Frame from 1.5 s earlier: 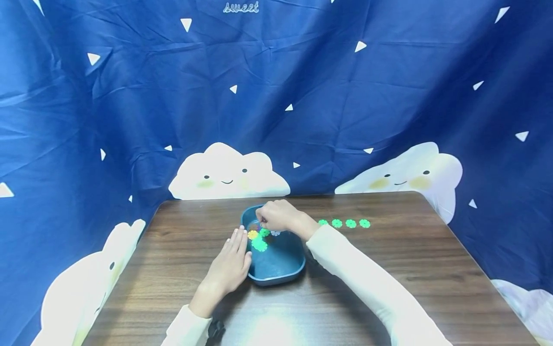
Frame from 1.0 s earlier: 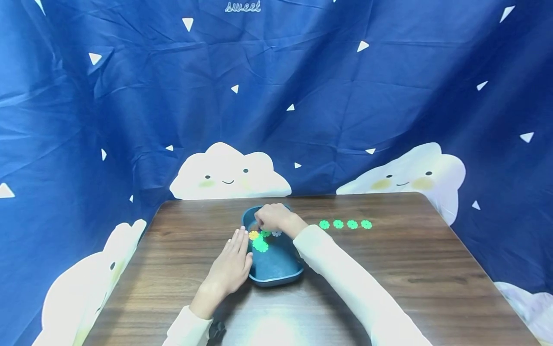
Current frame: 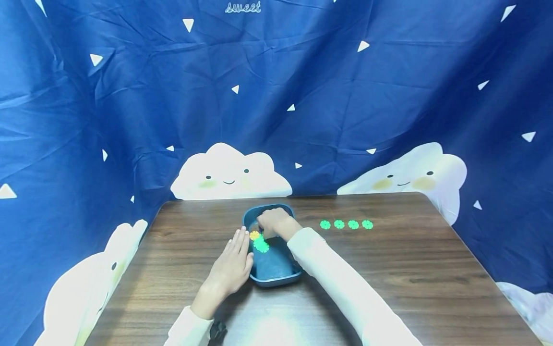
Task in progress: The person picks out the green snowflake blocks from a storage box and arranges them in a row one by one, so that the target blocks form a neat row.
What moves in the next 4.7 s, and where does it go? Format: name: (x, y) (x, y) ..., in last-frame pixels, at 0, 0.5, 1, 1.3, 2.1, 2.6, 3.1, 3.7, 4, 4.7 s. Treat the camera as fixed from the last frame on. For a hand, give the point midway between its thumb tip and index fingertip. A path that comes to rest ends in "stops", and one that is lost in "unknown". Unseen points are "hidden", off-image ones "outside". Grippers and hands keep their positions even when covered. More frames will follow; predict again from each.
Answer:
green snowflake block: hidden hidden (261, 229) (262, 226) (294, 214) (323, 212) (351, 212) (372, 214) (380, 218) (382, 223)
right hand: (270, 232) (269, 233) (267, 230) (269, 227) (298, 216) (328, 213) (356, 214) (377, 215) (384, 220) (386, 224)

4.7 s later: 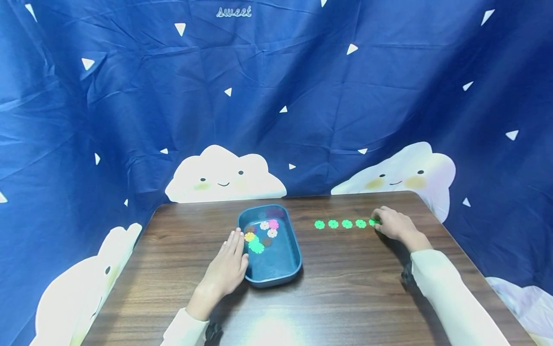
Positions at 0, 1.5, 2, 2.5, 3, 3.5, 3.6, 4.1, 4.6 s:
right hand: (378, 223) (314, 215) (281, 223) (263, 227) (259, 233) (258, 238) (258, 238) (259, 231) (261, 229)

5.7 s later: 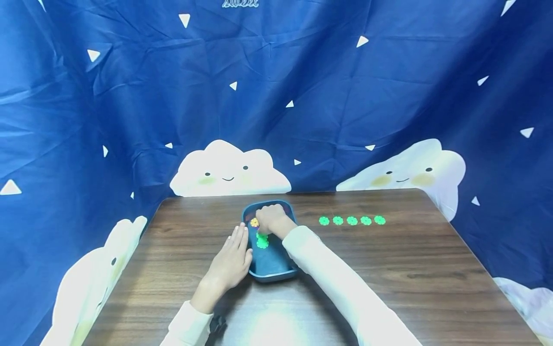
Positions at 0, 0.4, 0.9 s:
green snowflake block: (262, 235) (267, 227) (274, 215)
right hand: (266, 225) (267, 219) (280, 217)

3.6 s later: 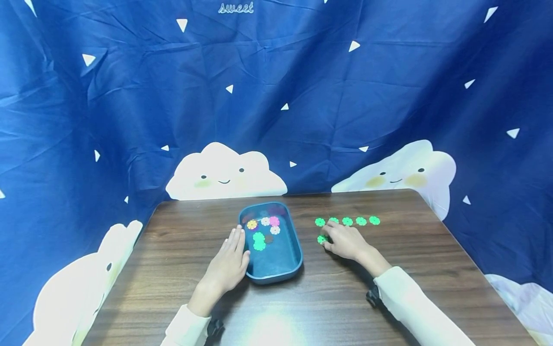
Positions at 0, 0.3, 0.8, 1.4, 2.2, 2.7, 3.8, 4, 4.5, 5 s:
right hand: (329, 239) (329, 239) (308, 226) (270, 226) (262, 238) (263, 236) (264, 236) (265, 236) (265, 234) (265, 229)

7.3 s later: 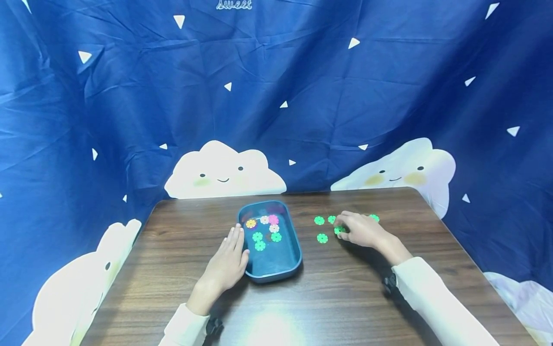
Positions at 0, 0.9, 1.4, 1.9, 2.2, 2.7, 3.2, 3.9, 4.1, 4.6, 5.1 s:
right hand: (342, 231) (341, 238) (340, 236) (323, 226) (304, 220) (275, 219) (272, 227) (278, 233) (277, 233) (276, 232) (271, 228)

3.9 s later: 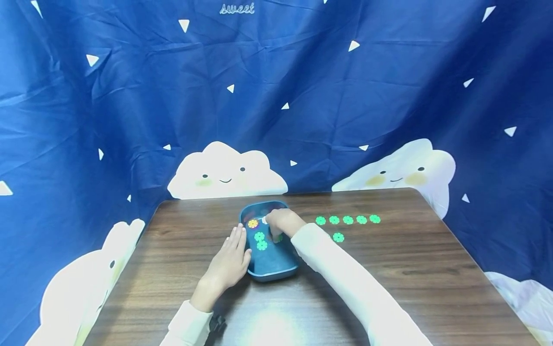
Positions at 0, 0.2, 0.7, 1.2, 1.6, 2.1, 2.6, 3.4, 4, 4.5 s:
green snowflake block: (277, 237) (277, 238) (273, 234) (270, 230) (267, 227) (278, 218) (298, 214) (345, 220) (351, 227) (352, 235)
right hand: (280, 233) (279, 233) (278, 231) (273, 228) (274, 226) (281, 220) (302, 214) (342, 219) (356, 228) (357, 235)

